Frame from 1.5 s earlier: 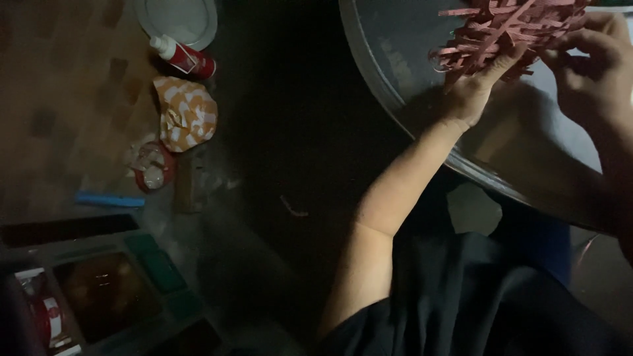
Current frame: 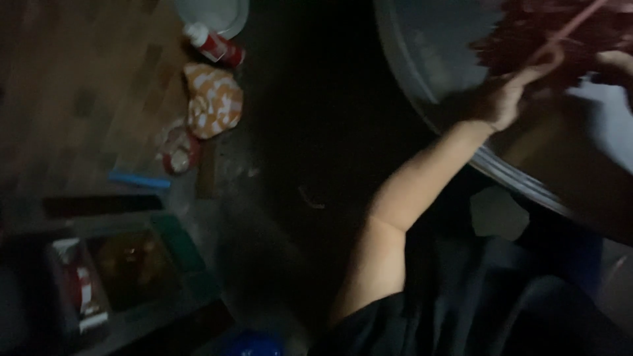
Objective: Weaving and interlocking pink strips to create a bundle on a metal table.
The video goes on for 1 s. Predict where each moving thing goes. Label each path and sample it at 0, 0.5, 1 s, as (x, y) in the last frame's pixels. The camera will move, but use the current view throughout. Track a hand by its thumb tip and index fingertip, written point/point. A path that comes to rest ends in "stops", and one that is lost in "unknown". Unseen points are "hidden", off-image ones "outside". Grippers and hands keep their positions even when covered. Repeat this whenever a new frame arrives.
bundle of woven pink strips: (549, 42) (560, 39) (569, 44)
left hand: (528, 89)/(556, 63) (549, 66)/(552, 49) (554, 77)/(566, 60)
right hand: (599, 57)/(585, 47) (586, 59)/(594, 63) (599, 76)/(594, 60)

